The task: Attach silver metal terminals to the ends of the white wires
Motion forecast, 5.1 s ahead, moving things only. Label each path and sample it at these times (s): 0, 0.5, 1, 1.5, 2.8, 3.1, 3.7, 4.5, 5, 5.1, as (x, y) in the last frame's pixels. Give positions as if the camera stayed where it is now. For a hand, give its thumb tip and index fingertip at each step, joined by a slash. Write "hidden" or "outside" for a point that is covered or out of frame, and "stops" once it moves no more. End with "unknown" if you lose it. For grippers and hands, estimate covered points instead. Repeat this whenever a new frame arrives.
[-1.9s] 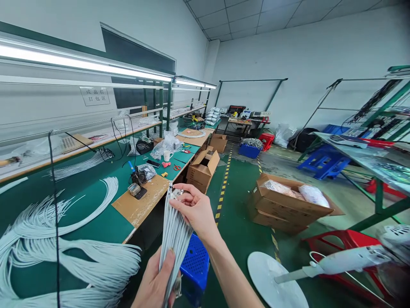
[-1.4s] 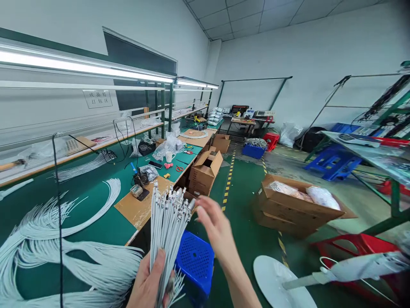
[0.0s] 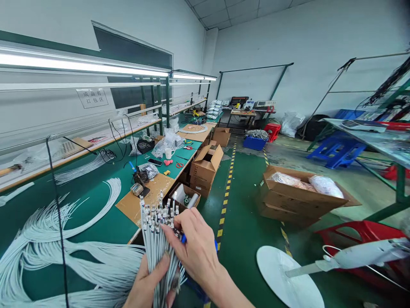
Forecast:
bundle of white wires: (160, 248) (168, 248) (165, 247) (162, 245) (163, 257) (165, 260) (166, 265) (171, 266) (173, 266) (172, 270)
left hand: (168, 252)/(169, 254) (177, 253)/(177, 262) (176, 253)/(177, 256) (173, 250)/(174, 256) (176, 260)/(176, 258) (171, 263)/(179, 275) (173, 267)/(186, 270) (178, 274)/(182, 281) (180, 270)/(183, 275) (181, 270)/(182, 275)
right hand: (166, 222)/(173, 233) (176, 213)/(192, 240) (182, 206)/(183, 220) (179, 229)/(178, 228) (174, 244)/(168, 226) (178, 245)/(175, 235) (180, 229)/(181, 218) (176, 228)/(174, 203) (162, 236)/(156, 212) (158, 244)/(149, 227)

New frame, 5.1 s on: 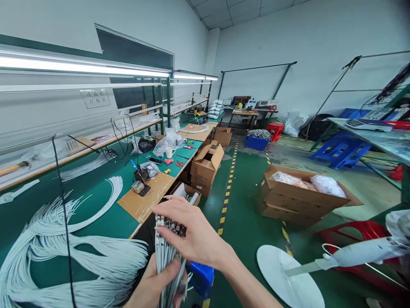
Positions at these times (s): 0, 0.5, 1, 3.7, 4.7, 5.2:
bundle of white wires: (169, 252) (168, 248) (167, 246) (172, 245) (170, 240) (154, 219)
left hand: (178, 254)/(179, 261) (175, 250)/(179, 258) (173, 250)/(177, 256) (173, 252)/(181, 267) (170, 240)/(176, 256) (166, 213)/(164, 208)
right hand: (157, 229)/(148, 214) (166, 211)/(155, 195) (175, 201)/(164, 197) (170, 219)/(162, 218) (165, 217)/(159, 215) (141, 265)/(144, 249)

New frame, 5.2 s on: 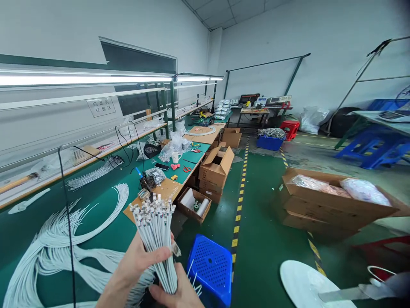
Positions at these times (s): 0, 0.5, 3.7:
bundle of white wires: (158, 241) (150, 249) (148, 238)
left hand: (171, 239)/(169, 229) (156, 221)/(159, 221) (146, 246)/(146, 243)
right hand: (144, 298)/(149, 274) (148, 306)/(159, 290) (157, 216)/(156, 218)

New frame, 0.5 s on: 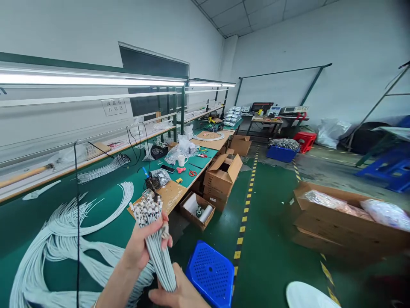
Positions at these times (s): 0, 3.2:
bundle of white wires: (156, 244) (149, 236)
left hand: (165, 217)/(167, 218) (148, 244)/(147, 241)
right hand: (151, 299)/(161, 285) (160, 216)/(158, 217)

